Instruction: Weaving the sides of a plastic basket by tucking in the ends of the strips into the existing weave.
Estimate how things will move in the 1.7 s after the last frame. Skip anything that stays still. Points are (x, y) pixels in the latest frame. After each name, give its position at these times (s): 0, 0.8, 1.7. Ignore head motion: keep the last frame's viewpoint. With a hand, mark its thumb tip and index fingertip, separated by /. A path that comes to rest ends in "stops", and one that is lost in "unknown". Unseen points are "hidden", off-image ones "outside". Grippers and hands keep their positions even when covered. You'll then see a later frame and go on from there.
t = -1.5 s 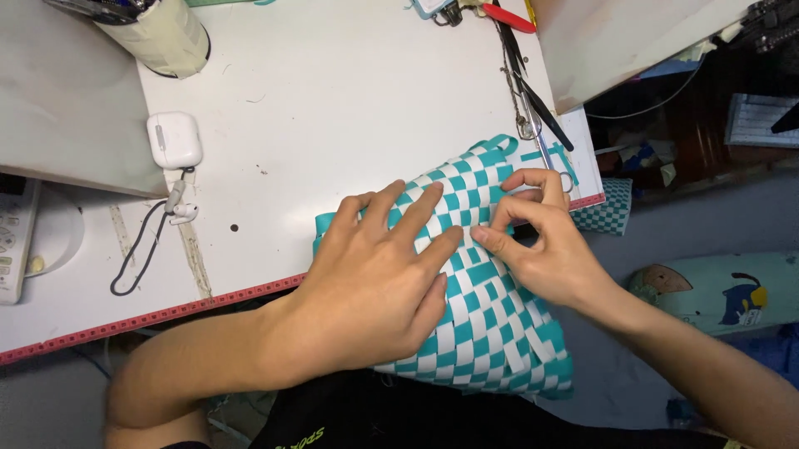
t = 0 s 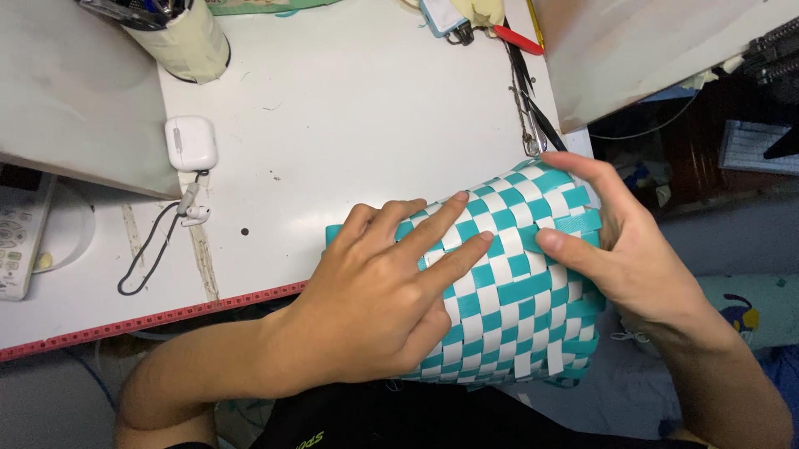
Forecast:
right hand: (539, 230)/(538, 161) (526, 238)/(518, 225) (529, 239)/(517, 236)

